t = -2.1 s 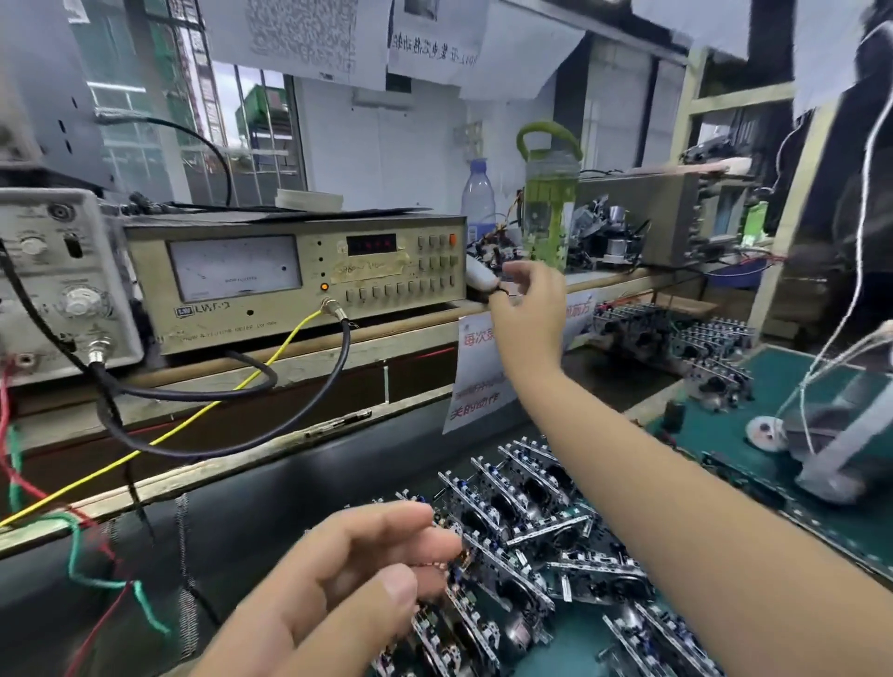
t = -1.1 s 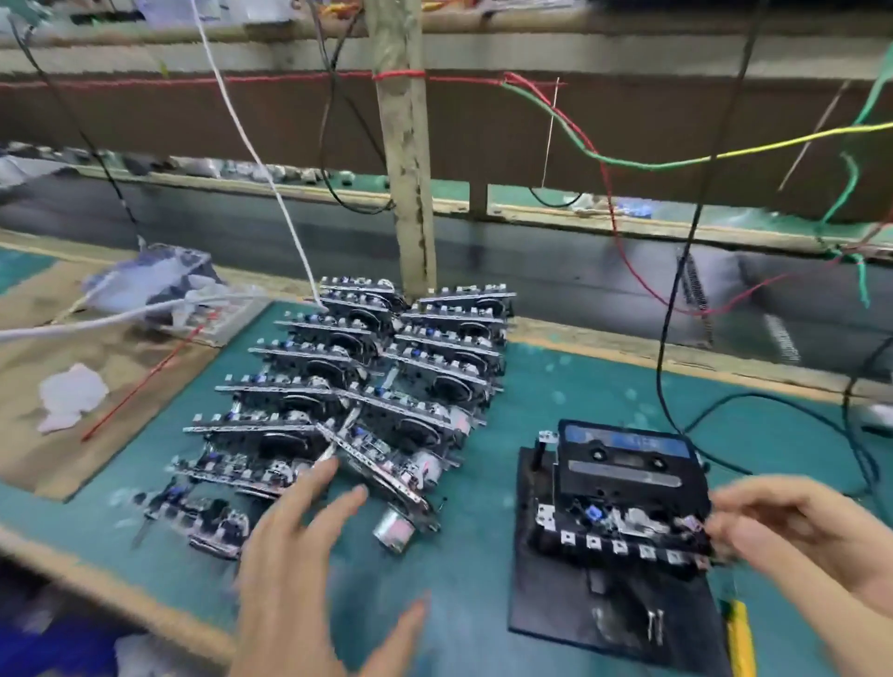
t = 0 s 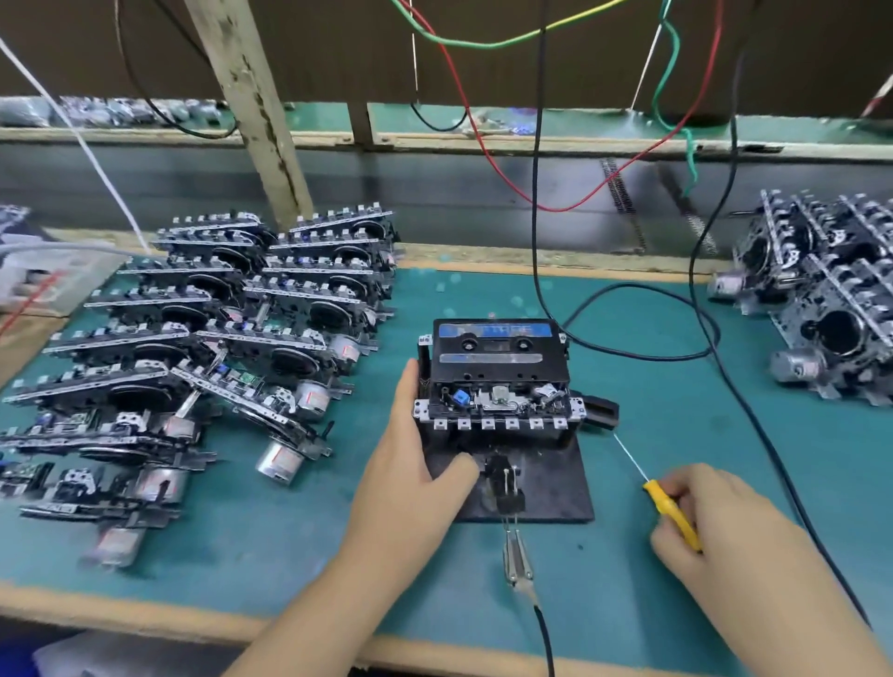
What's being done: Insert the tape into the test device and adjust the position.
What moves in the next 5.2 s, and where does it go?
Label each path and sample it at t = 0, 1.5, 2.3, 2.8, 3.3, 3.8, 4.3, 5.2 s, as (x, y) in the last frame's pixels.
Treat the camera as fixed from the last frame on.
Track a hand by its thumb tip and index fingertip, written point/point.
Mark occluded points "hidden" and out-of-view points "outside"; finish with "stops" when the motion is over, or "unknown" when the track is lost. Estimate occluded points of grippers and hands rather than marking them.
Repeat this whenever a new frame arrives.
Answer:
black cassette tape: (498, 350) (498, 350) (498, 350) (498, 350) (545, 353) stops
yellow-handled screwdriver: (661, 500) (634, 331) (640, 334) (625, 344) (638, 332) (655, 333) (658, 338) (670, 340)
left hand: (474, 461)/(424, 346) (481, 447)/(477, 290) (484, 451)/(479, 295) (483, 449)/(482, 298) (515, 439)/(535, 282) (533, 435)/(540, 272) (500, 426)/(522, 395) (502, 442)/(522, 386)
right hand: (658, 524)/(660, 504) (608, 443)/(645, 374) (608, 450)/(643, 372) (577, 459)/(623, 382) (592, 368)/(617, 373) (589, 353)/(623, 354) (594, 353)/(627, 358) (593, 355)/(641, 364)

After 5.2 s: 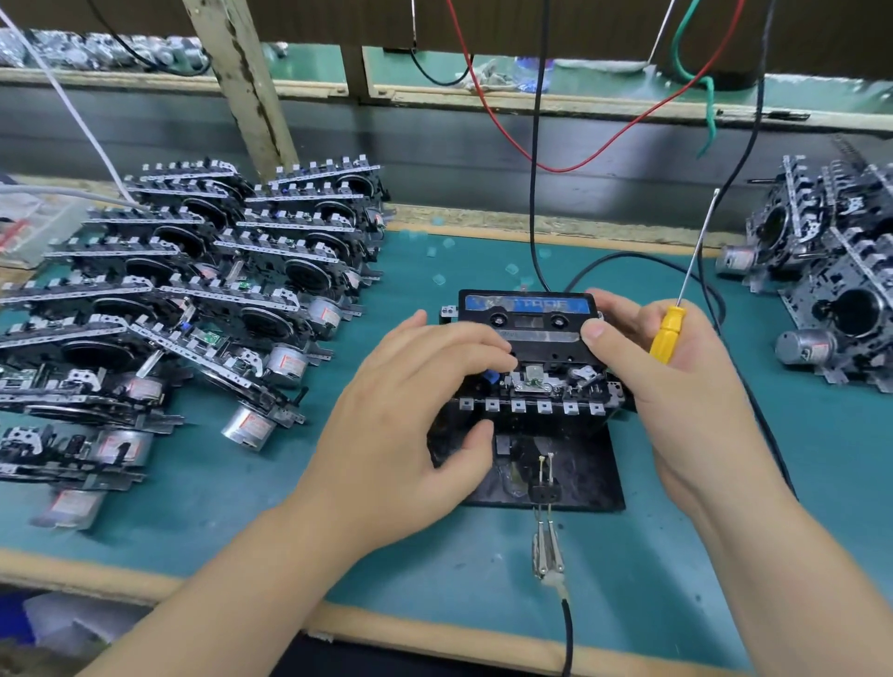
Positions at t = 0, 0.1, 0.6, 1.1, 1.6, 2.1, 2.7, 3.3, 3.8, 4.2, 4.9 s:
black cassette tape: (532, 324) (537, 325) (539, 327) (537, 328) (538, 327) (528, 326) (537, 319) (444, 237) (529, 327) stops
yellow-handled screwdriver: (673, 317) (663, 310) (671, 320) (688, 316) (677, 308) (677, 309) (680, 288) (648, 240) (643, 272) (647, 293) (645, 302)
left hand: (482, 416)/(507, 357) (493, 402)/(521, 323) (498, 411)/(522, 327) (501, 410)/(521, 331) (502, 420)/(513, 332) (508, 460)/(512, 348) (529, 370)/(509, 340) (466, 248)/(455, 220) (478, 329)/(514, 295) (523, 396)/(530, 225) (501, 404)/(520, 352)
right hand: (587, 327)/(638, 338) (570, 346)/(635, 336) (558, 385)/(643, 348) (595, 341)/(666, 337) (584, 344)/(648, 328) (587, 343)/(649, 329) (581, 320)/(639, 312) (538, 302)/(618, 263) (550, 346)/(626, 303) (561, 326)/(615, 315) (569, 321)/(616, 322)

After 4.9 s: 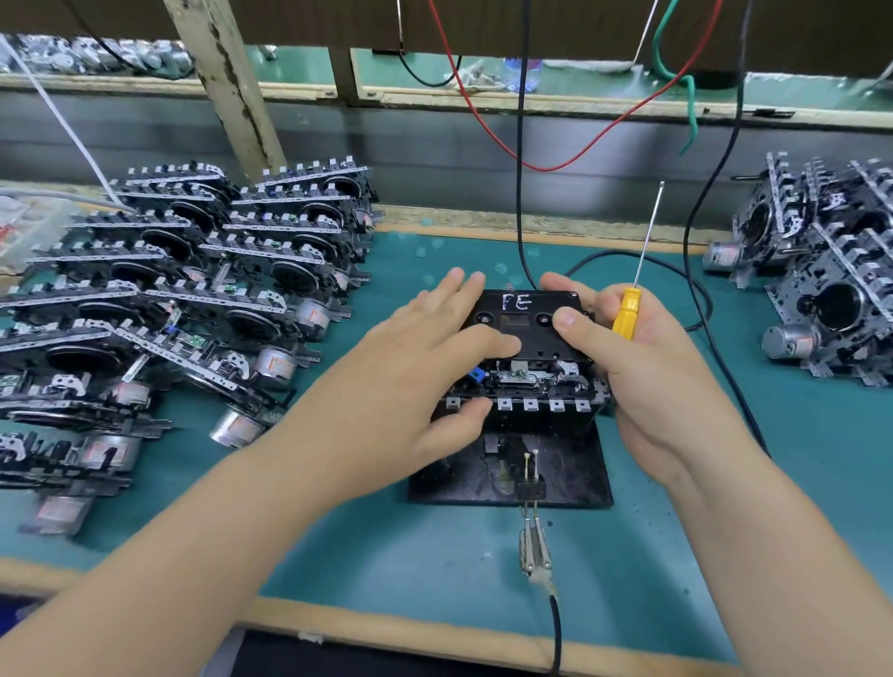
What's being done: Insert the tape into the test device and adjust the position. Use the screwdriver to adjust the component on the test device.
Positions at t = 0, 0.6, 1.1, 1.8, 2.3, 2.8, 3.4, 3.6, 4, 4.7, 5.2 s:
black cassette tape: (518, 324) (516, 323) (515, 329) (537, 310) (547, 311) (542, 313) (542, 315) (540, 315) (543, 317) (541, 311) (545, 309)
yellow-handled screwdriver: (629, 299) (633, 301) (644, 302) (605, 302) (706, 272) (682, 320) (685, 329) (685, 331) (689, 339) (668, 330) (725, 260)
metal probe clip with black cable: (533, 550) (535, 458) (531, 461) (553, 435) (558, 426) (558, 444) (553, 437) (553, 439) (554, 436) (556, 431) (552, 418)
left hand: (486, 402)/(507, 350) (534, 433)/(507, 350) (542, 435)/(533, 376) (574, 429)/(545, 331) (590, 435)/(549, 327) (574, 434)/(549, 335) (552, 421)/(544, 336) (552, 419)/(543, 334) (545, 418)/(541, 338) (588, 436)/(550, 326) (569, 419)/(542, 318)
right hand: (555, 319)/(601, 319) (557, 318)/(600, 317) (544, 326)/(589, 296) (587, 311)/(567, 280) (659, 260)/(641, 252) (633, 351)/(637, 319) (575, 406)/(647, 334) (575, 405)/(647, 337) (571, 407)/(650, 346) (595, 375)/(612, 330) (668, 260)/(642, 262)

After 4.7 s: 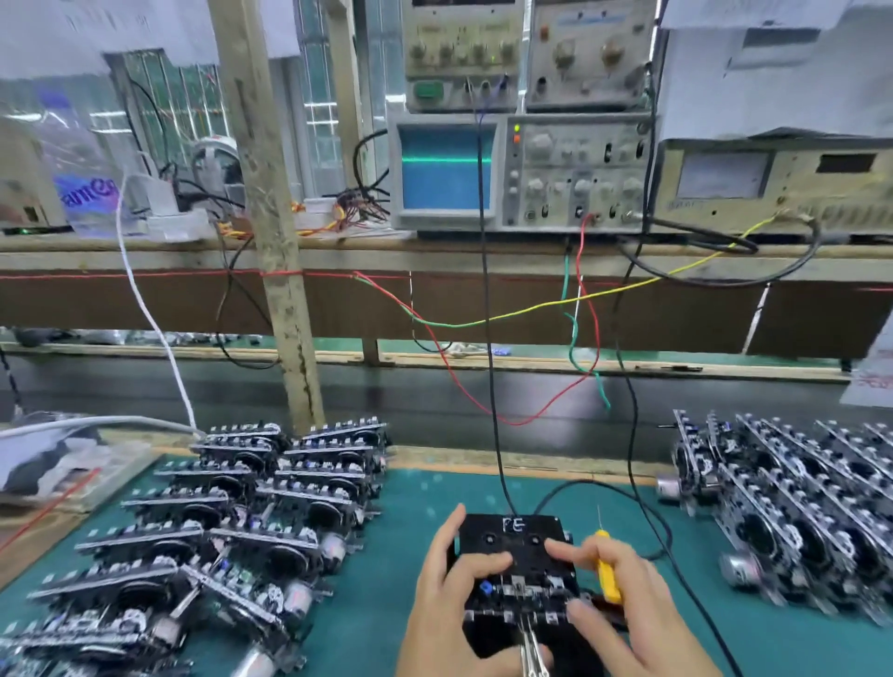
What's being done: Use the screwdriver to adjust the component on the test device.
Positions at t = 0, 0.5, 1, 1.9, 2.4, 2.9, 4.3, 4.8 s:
yellow-handled screwdriver: (604, 558) (605, 512) (602, 535) (608, 537) (592, 528) (639, 606) hidden hidden
metal probe clip with black cable: (532, 656) (529, 645) outside outside hidden hidden hidden hidden
left hand: (562, 663)/(519, 557) (547, 648)/(514, 550) (513, 574)/(487, 518) (476, 672)/(501, 538) (465, 632)/(466, 490) (457, 652)/(434, 524) outside unknown
right hand: (565, 602)/(559, 560) (573, 512)/(559, 512) (555, 574)/(538, 567) (568, 642)/(584, 559) (565, 633)/(577, 540) (591, 656)/(621, 615) unknown

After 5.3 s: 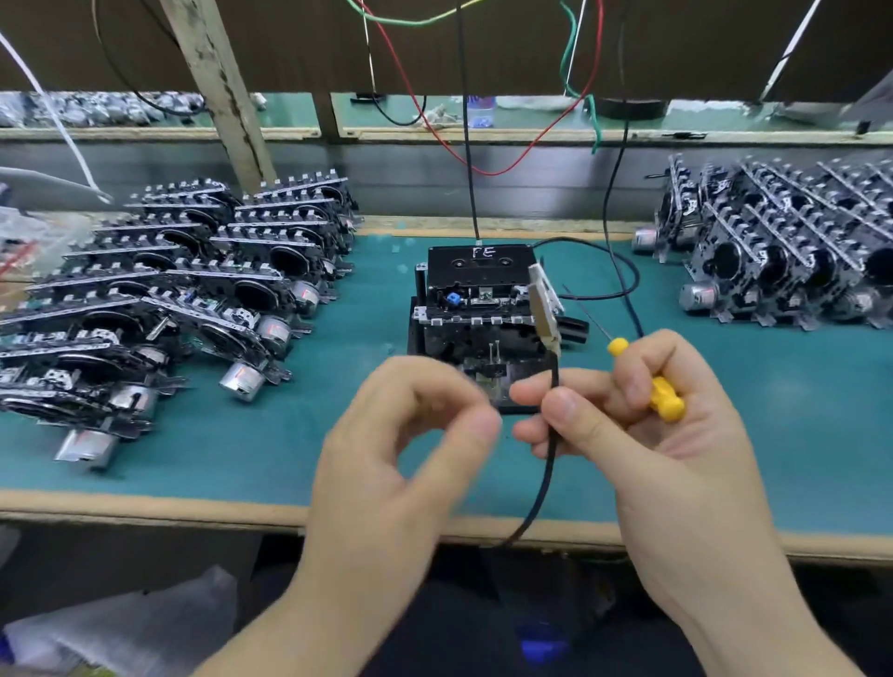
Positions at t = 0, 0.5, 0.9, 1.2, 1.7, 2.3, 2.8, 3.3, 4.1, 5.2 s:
yellow-handled screwdriver: (639, 370) (584, 413) (607, 419) (593, 448) (584, 424) (582, 412) (584, 404) (582, 397) (621, 365) (590, 240)
metal probe clip with black cable: (544, 307) (490, 375) (502, 422) (498, 441) (497, 424) (494, 409) (494, 400) (493, 397) (496, 402) (496, 350)
left hand: (518, 447)/(510, 445) (491, 380)/(485, 354) (491, 432)/(500, 400) (499, 461)/(493, 439) (497, 441)/(471, 411) (484, 428)/(436, 416) (490, 419)/(432, 406) (491, 417)/(433, 401) (458, 437)/(454, 362) (498, 354)/(475, 286)
right hand: (553, 392)/(636, 400) (491, 451)/(570, 449) (514, 432)/(588, 426) (509, 458)/(577, 456) (504, 436)/(569, 435) (504, 419)/(565, 422) (505, 411)/(570, 413) (505, 409)/(569, 405) (543, 389)/(596, 401) (545, 300)/(557, 277)

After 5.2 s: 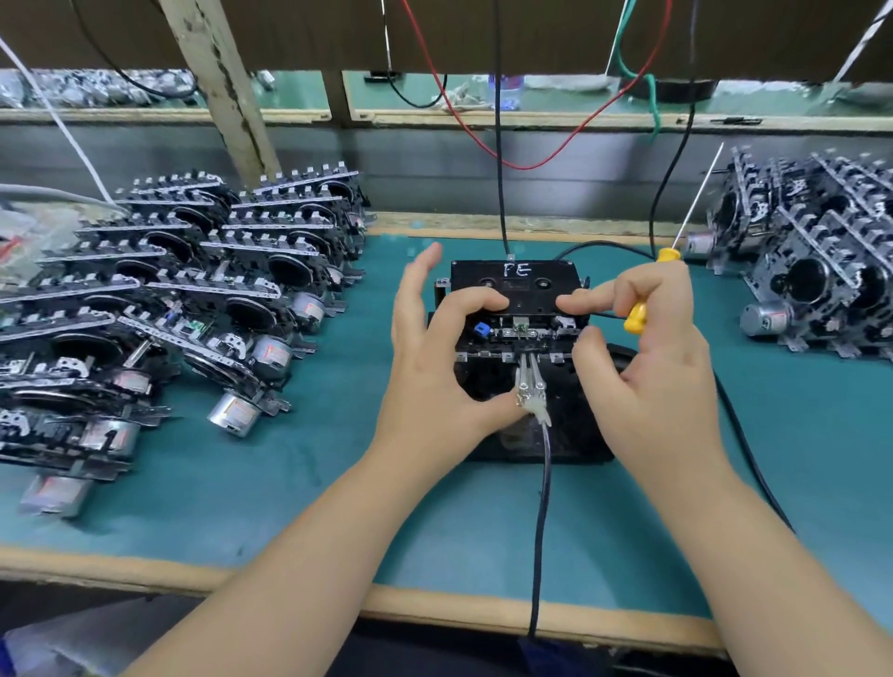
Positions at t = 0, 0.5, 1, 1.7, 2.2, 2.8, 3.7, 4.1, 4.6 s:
black cassette tape: (516, 286) (517, 289) (516, 289) (516, 283) (517, 282) (525, 278) (537, 289) stops
yellow-handled screwdriver: (661, 268) (664, 274) (663, 277) (658, 289) (650, 259) (651, 262) (659, 271) stops
left hand: (532, 392)/(507, 312) (531, 392)/(507, 312) (529, 387)/(506, 309) (526, 353)/(515, 286) (500, 341)/(482, 258) (538, 391)/(512, 307) (535, 396)/(529, 316) stops
right hand: (594, 335)/(618, 315) (599, 341)/(622, 319) (598, 342)/(621, 320) (599, 352)/(595, 320) (600, 294)/(596, 272) (597, 280)/(593, 285) (564, 349)/(607, 304) (551, 351)/(600, 302) (558, 355)/(597, 301)

